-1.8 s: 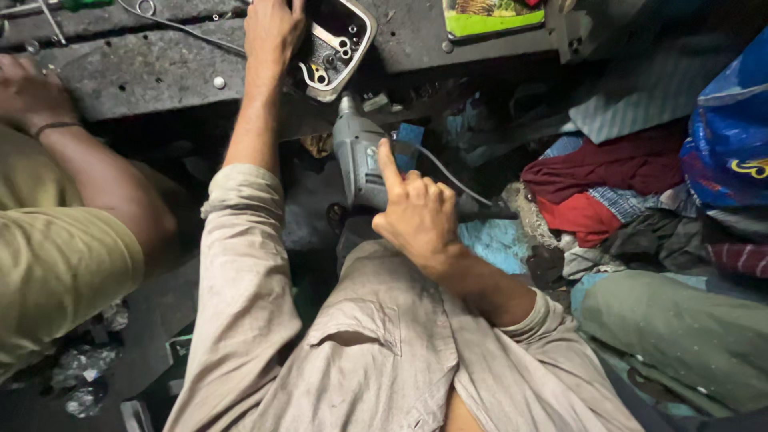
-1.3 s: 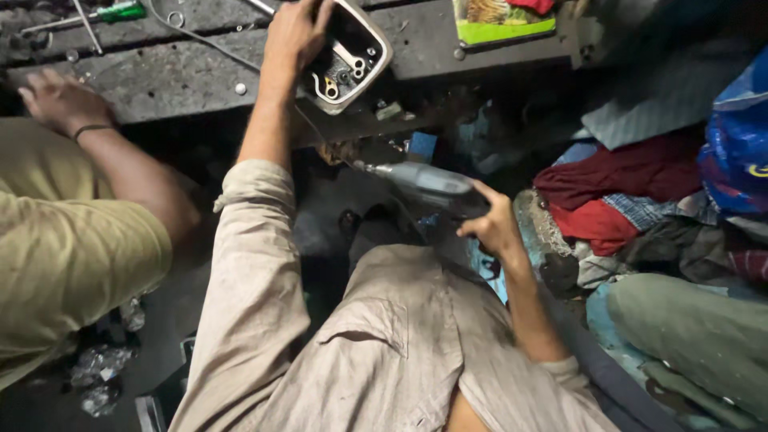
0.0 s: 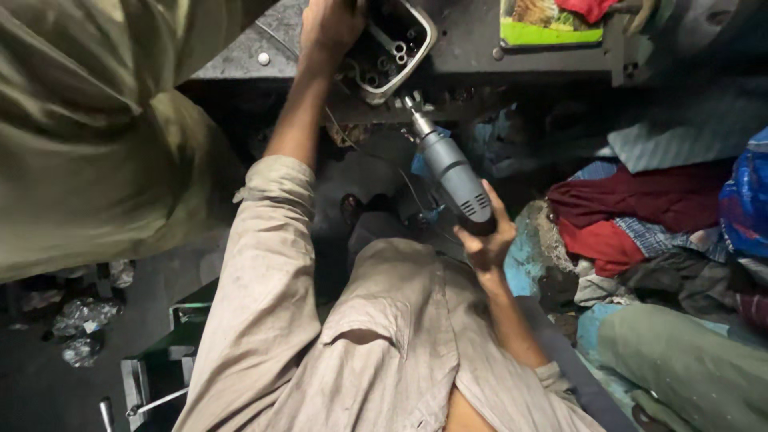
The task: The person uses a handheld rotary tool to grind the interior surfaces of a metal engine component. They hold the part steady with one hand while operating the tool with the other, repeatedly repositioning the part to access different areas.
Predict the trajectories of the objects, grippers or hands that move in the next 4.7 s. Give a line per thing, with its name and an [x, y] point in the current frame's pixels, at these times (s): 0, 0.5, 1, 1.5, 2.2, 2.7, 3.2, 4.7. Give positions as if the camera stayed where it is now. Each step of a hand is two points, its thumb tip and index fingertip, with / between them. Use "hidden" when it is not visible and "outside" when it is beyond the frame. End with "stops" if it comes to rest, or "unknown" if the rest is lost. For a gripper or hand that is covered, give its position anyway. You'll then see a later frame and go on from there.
gray corded electric drill: [455, 176] [416, 165] [463, 178] [442, 196] [449, 161] [476, 137] [469, 171] [465, 169]
right hand: [459, 227]/[487, 184] [449, 224]/[448, 156] [483, 226]/[487, 171] [463, 247]/[479, 196] [452, 208]/[452, 203] [497, 183]/[491, 175] [476, 221]/[474, 205] [465, 217]/[463, 209]

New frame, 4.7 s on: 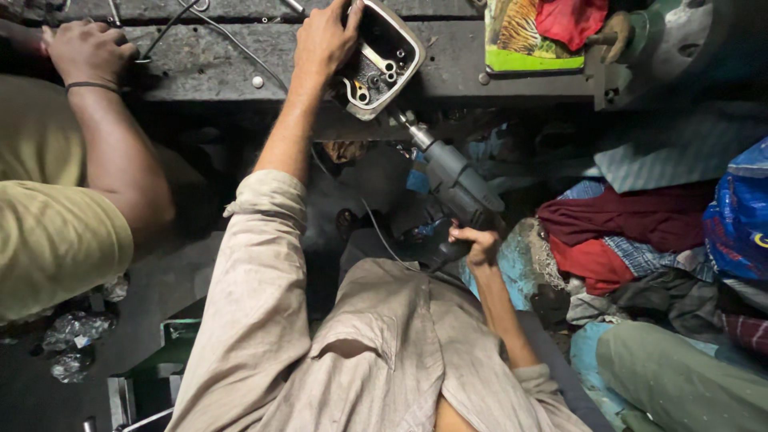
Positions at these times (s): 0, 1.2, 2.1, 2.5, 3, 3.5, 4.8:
gray corded electric drill: [458, 182] [470, 184] [482, 135] [487, 166] [447, 183] [391, 183] [403, 189]
left hand: [359, 4]/[347, 2] [358, 0]/[345, 0] outside/[338, 2] outside [351, 2]/outside outside [351, 5]/[343, 3]
right hand: [457, 230]/[456, 222] [476, 235]/[471, 223] [506, 179]/[498, 176] [497, 218]/[491, 209] [443, 229]/[452, 205] [411, 243]/[423, 172] [433, 246]/[431, 179]

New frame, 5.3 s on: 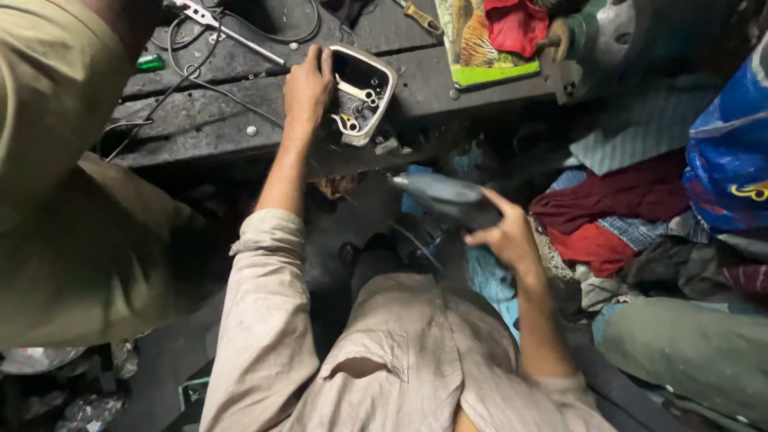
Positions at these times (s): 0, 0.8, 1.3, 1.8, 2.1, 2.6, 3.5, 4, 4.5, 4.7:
gray corded electric drill: [449, 198] [535, 211] [508, 169] [457, 108] [433, 42] outside [542, 175] [485, 197] [473, 208] [475, 200]
metal engine cylinder head: [354, 95] [355, 98] [321, 96] [351, 88] [361, 81] [373, 86] [394, 70] [407, 65] [399, 70] [395, 70]
left hand: [329, 45]/[321, 46] [349, 82]/[366, 62] [305, 161]/[282, 122] [359, 147]/[315, 102] [373, 135]/[333, 78] [373, 138]/[342, 91] [431, 144]/[411, 109] [405, 24]/[392, 24] [376, 31]/[370, 7] [381, 22]/[377, 3]
right hand: [467, 234]/[475, 183] [536, 271]/[537, 245] [518, 227]/[516, 201] [500, 153]/[488, 90] [500, 64]/[460, 5] outside [540, 231]/[535, 215] [495, 246]/[493, 235] [472, 247]/[472, 236] [473, 246]/[472, 233]

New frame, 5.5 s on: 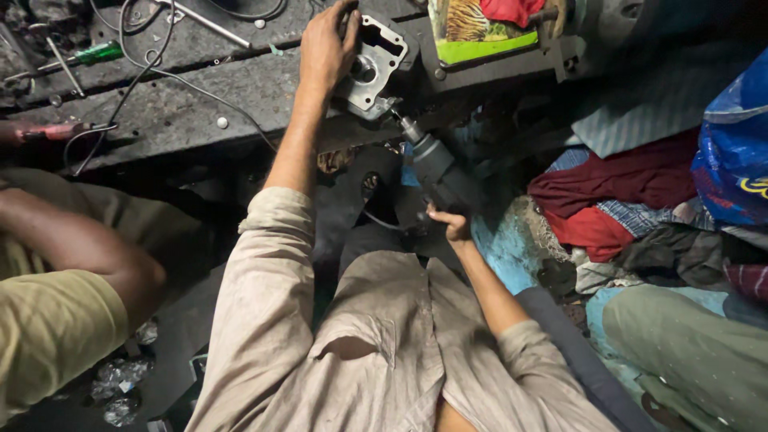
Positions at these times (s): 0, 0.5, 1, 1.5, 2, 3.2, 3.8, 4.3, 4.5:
gray corded electric drill: [443, 175] [443, 178] [443, 177] [436, 169] [438, 177] [473, 198] [441, 179] [432, 178] [447, 180]
left hand: [357, 16]/[351, 5] [354, 11]/outside [356, 12]/[350, 1] [356, 9]/[349, 3] [350, 9]/[346, 4] [355, 16]/[335, 16] stops
right hand: [433, 217]/[432, 215] [432, 211]/[431, 205] [431, 206]/[433, 198] [428, 201]/[448, 174] [446, 206]/[461, 169] [478, 244]/[486, 219] [432, 224]/[430, 221] [420, 216]/[419, 211] [440, 226]/[440, 222]

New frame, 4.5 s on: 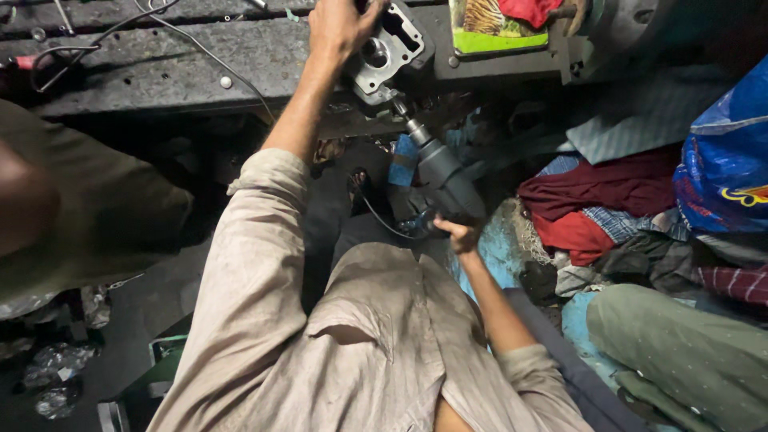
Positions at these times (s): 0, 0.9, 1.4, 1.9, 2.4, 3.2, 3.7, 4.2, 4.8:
gray corded electric drill: [448, 179] [507, 149] [471, 189] [471, 182] [447, 159] [407, 184] [426, 194] [417, 188] [411, 187]
metal engine cylinder head: [386, 50] [384, 51] [382, 52] [382, 54] [381, 47] [373, 38] [379, 48] [385, 55] [372, 56]
right hand: [437, 224]/[437, 220] [530, 200]/[530, 164] [468, 231]/[462, 222] [467, 227]/[461, 223] [441, 207]/[437, 207] [400, 218]/[413, 204] [429, 222]/[449, 190] [410, 208]/[431, 182] [408, 206]/[425, 185]

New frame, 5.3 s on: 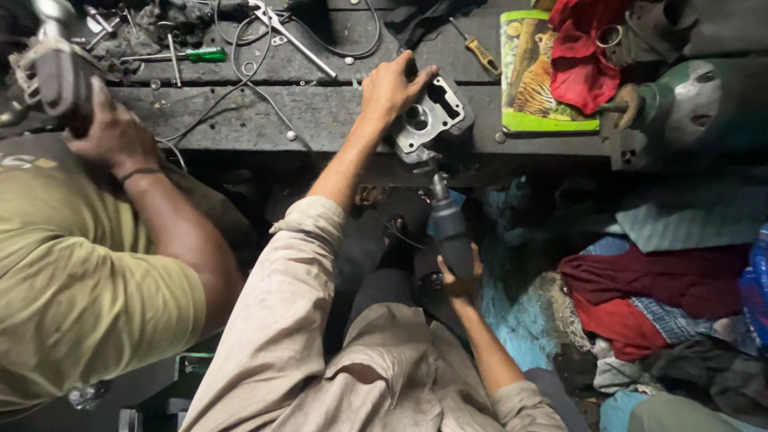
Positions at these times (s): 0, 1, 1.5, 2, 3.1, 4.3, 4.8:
gray corded electric drill: [450, 233] [469, 227] [466, 222] [452, 236] [509, 212] [473, 236] [465, 222]
right hand: [437, 256]/[460, 242] [449, 267]/[451, 263] [448, 259]/[447, 258] [441, 267]/[460, 254] [524, 267]/[530, 234] [454, 273]/[452, 269] [443, 253]/[446, 248]

